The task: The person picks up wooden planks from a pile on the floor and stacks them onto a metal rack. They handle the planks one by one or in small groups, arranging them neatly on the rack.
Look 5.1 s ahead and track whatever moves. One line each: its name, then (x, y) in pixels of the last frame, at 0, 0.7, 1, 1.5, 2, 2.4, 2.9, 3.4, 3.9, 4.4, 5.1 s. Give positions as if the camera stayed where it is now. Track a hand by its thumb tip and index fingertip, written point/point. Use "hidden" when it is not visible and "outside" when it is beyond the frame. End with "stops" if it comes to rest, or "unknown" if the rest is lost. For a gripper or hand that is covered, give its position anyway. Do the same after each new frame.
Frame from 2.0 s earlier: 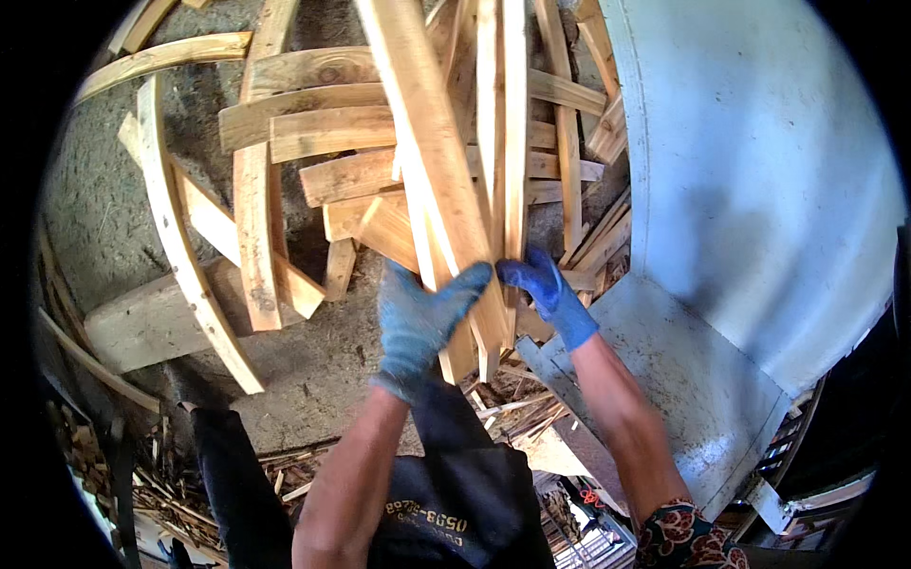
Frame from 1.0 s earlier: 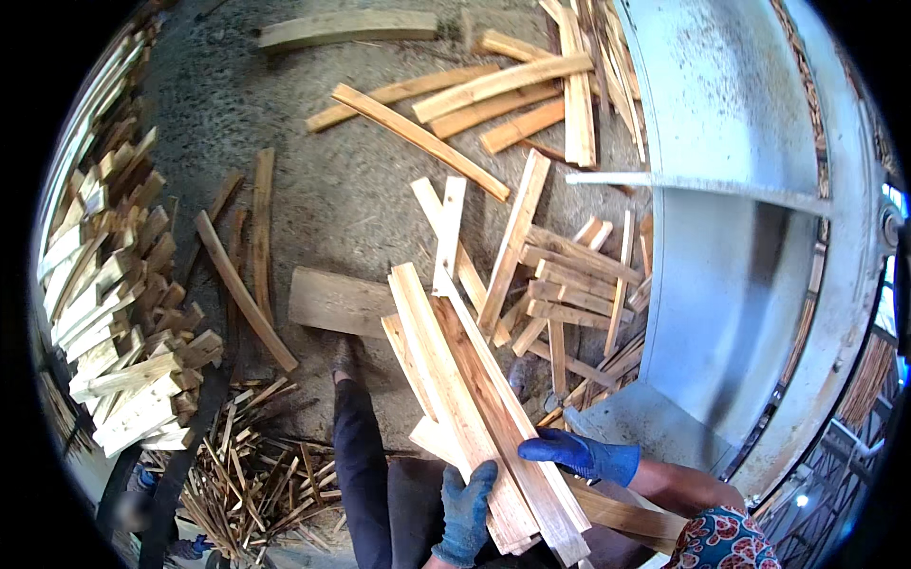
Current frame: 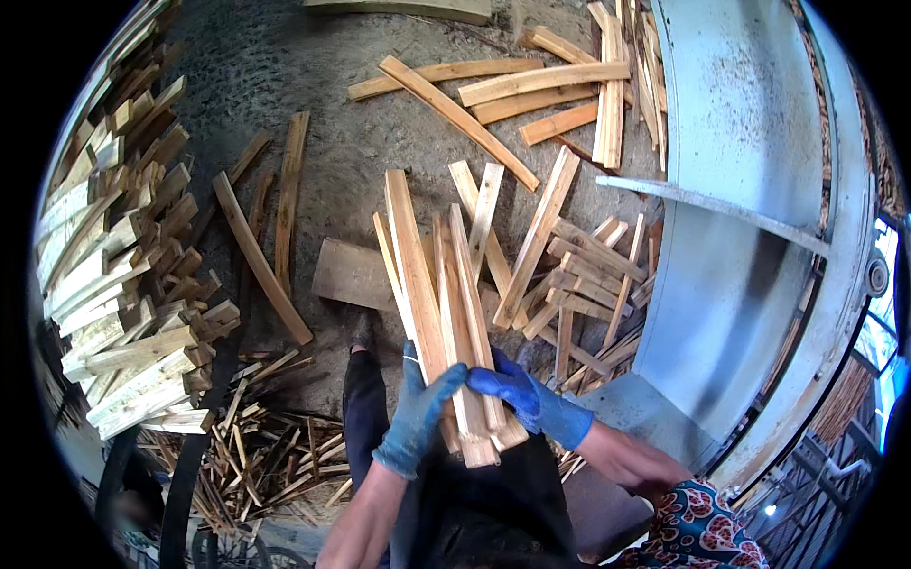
bundle of pale wooden planks: (441, 313) (447, 318) (94, 244) hidden hidden hidden hidden hidden hidden hidden hidden
bundle of pale wooden planks: (595, 273) (595, 273) (595, 273) (595, 273) (595, 273) (595, 273) (595, 287) (576, 297) (571, 320) (576, 375) (464, 313)
narrow wooden slat: (626, 282) (626, 282) (626, 282) (626, 282) (626, 282) (624, 278) (608, 316) (597, 307) (603, 323) (623, 353) hidden
left hand: (462, 371)/(430, 340) (473, 377)/(426, 350) (241, 396)/(175, 324) (186, 141)/(189, 115) (522, 346)/(511, 329) (581, 280)/(599, 252) (583, 275)/(567, 255) (588, 316)/(586, 277) (576, 326)/(564, 305) (583, 409)/(563, 393) (465, 299)/(434, 286)
right hand: (471, 377)/(466, 349) (486, 398)/(487, 337) (239, 506)/(212, 221) (324, 204)/(309, 140) (553, 394)/(557, 379) (603, 327)/(618, 319) (582, 338)/(575, 330) (593, 316)/(576, 307) (590, 345)/(572, 338) (583, 411)/(564, 407) (499, 306)/(473, 315)

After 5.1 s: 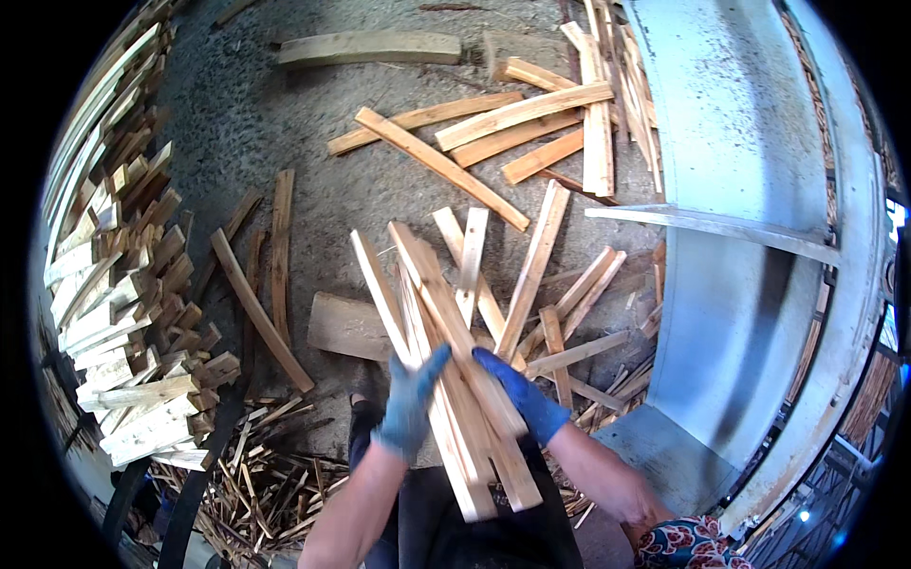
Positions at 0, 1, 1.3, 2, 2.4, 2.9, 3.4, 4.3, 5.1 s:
bundle of pale wooden planks: (444, 367) (418, 301) (419, 301) (433, 302) (431, 295) (438, 296) (456, 287) (445, 305) (384, 333)
wide straight wooden plank: (532, 267) (530, 279) (526, 277) (460, 294) (454, 294) (461, 294) hidden hidden hidden
long orange plank with bark edge: (443, 166) (443, 166) (443, 166) (443, 166) (437, 165) (488, 224) (432, 292) (295, 283) (295, 283)
smooth tan wooden plank: (481, 292) (481, 292) (481, 292) (481, 292) (481, 292) (481, 292) (481, 292) (476, 309) hidden
left hand: (440, 355)/(415, 341) (423, 342)/(392, 314) (417, 346)/(388, 307) (407, 307)/(385, 292) (424, 301)/(386, 274) (428, 299)/(393, 274) (460, 343)/(460, 321) (436, 288)/(403, 280) (369, 391)/(379, 369)
right hand: (482, 357)/(459, 366) (522, 283)/(534, 279) (515, 277)/(536, 267) (449, 312)/(461, 291) (502, 220)/(518, 200) (532, 298)/(537, 279) (470, 428)/(461, 406) (494, 301)/(481, 302) (444, 353)/(439, 309)

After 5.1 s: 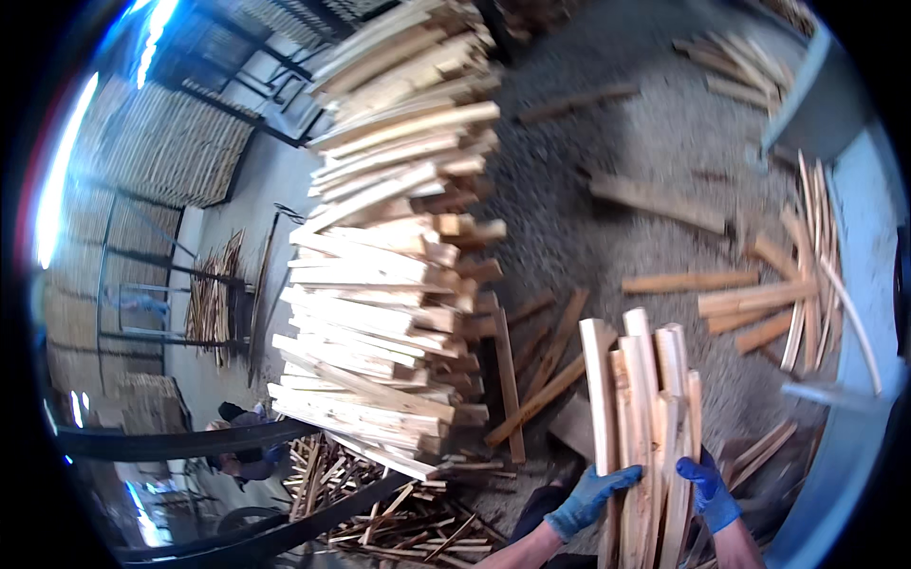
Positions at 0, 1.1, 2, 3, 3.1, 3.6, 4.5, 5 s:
thick pale wooden plank: hidden hidden hidden (780, 478) (701, 493) (777, 462) (726, 466) (722, 467)
thin wooden strip: hidden hidden hidden (774, 461) (774, 461) (774, 461) (740, 521) (723, 517)
left hand: (632, 474)/(638, 463) (587, 505)/(585, 509) (726, 474)/(720, 465) (677, 491)/(683, 497) (679, 507)/(678, 508) (706, 505)/(709, 477) (722, 479)/(722, 463) (717, 482)/(722, 454)
right hand: (679, 466)/(681, 437) (652, 554)/(657, 546) (703, 543)/(698, 542) (739, 505)/(742, 501) (727, 510)/(733, 505) (767, 479)/(761, 485) (711, 533)/(713, 530) (705, 523)/(701, 521)

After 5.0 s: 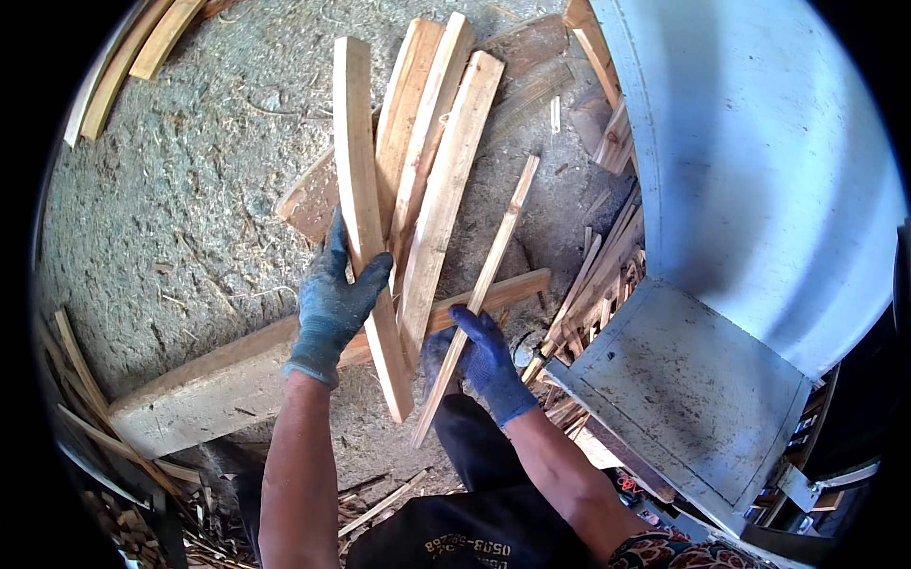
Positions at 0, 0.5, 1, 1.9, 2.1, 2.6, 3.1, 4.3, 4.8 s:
bundle of short wooden planks: (424, 185) (426, 201) (421, 238) outside (214, 454) (240, 478) (262, 455) hidden hidden
thick pale wooden plank: (366, 228) (376, 223) (375, 262) hidden hidden hidden hidden hidden hidden
left hand: (384, 261)/(340, 208) (406, 268)/(367, 215) (410, 310)/(352, 242) outside (242, 566)/(194, 494) outside/(218, 535) outside/(234, 534) unknown
right hand: (460, 315)/(454, 310) (452, 231)/(446, 219) (452, 277)/(444, 264) outside (192, 529)/(199, 446) outside/(224, 500) (260, 559)/(243, 492) unknown

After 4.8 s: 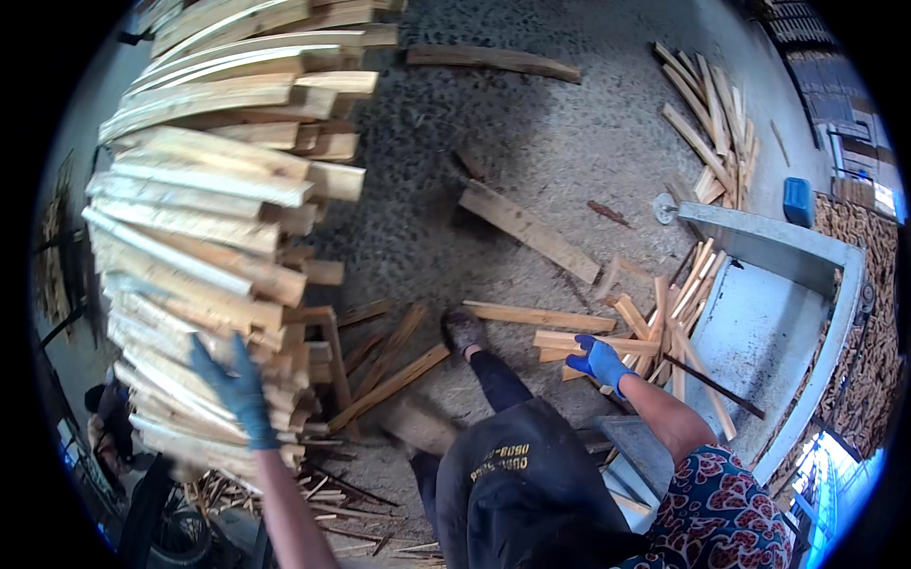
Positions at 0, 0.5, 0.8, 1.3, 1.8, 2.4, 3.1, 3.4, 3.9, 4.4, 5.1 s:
thick weathered wooden block: (530, 232) (524, 228) (519, 241) (383, 206) (337, 159) (362, 208) (335, 265) (451, 305) (419, 316) (407, 295) (461, 69)
left hand: (235, 340)/(193, 333) (183, 303)/(165, 275) (191, 281)/(151, 288) (212, 269)/(170, 278) (230, 267)/(179, 276) (234, 264)/(182, 274) (167, 271)/(157, 295) (172, 286)/(154, 300) (178, 300)/(158, 308) (180, 299)/(162, 309) (181, 297)/(163, 301)
right hand: (568, 361)/(579, 338) (544, 255)/(559, 220) (526, 268)/(529, 247) (387, 178)/(380, 186) (353, 77)/(345, 114) (371, 140)/(357, 172) (351, 214)/(337, 247) (471, 266)/(447, 288) (432, 283)/(419, 302) (413, 273)/(411, 275) (492, 34)/(477, 70)

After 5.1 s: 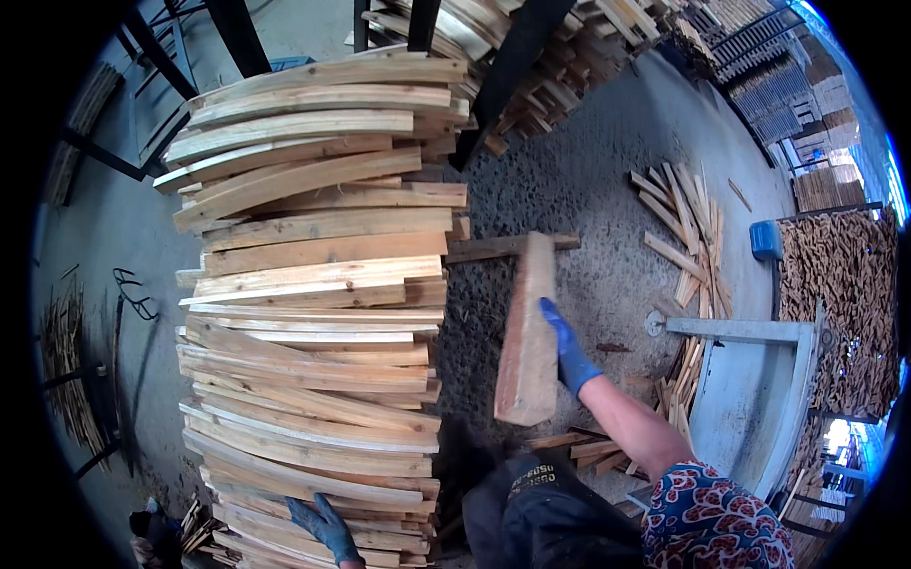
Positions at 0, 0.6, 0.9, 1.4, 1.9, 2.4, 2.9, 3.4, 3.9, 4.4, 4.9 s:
thick weathered wooden block: (530, 334) (542, 254) (519, 199) (539, 187) (436, 96) (82, 179) (118, 168) (124, 193) (161, 249) (165, 301) (180, 307)
left hand: (316, 496)/(289, 497) (352, 495)/(326, 505) (382, 502)/(355, 504) (392, 500)/(383, 518) (254, 414)/(228, 439) (268, 395)/(230, 425) (272, 402)/(236, 428) (275, 407)/(236, 429) (274, 397)/(241, 421) (276, 401)/(247, 425) (263, 386)/(237, 408)
right hand: (547, 303)/(528, 312) (551, 220)/(531, 237) (535, 150)/(510, 173) (522, 142)/(508, 168) (538, 59)/(528, 125) (74, 192)/(79, 180) (112, 178)/(111, 170) (112, 202)/(117, 192) (152, 263)/(156, 253) (154, 317)/(163, 303) (171, 324)/(178, 308)

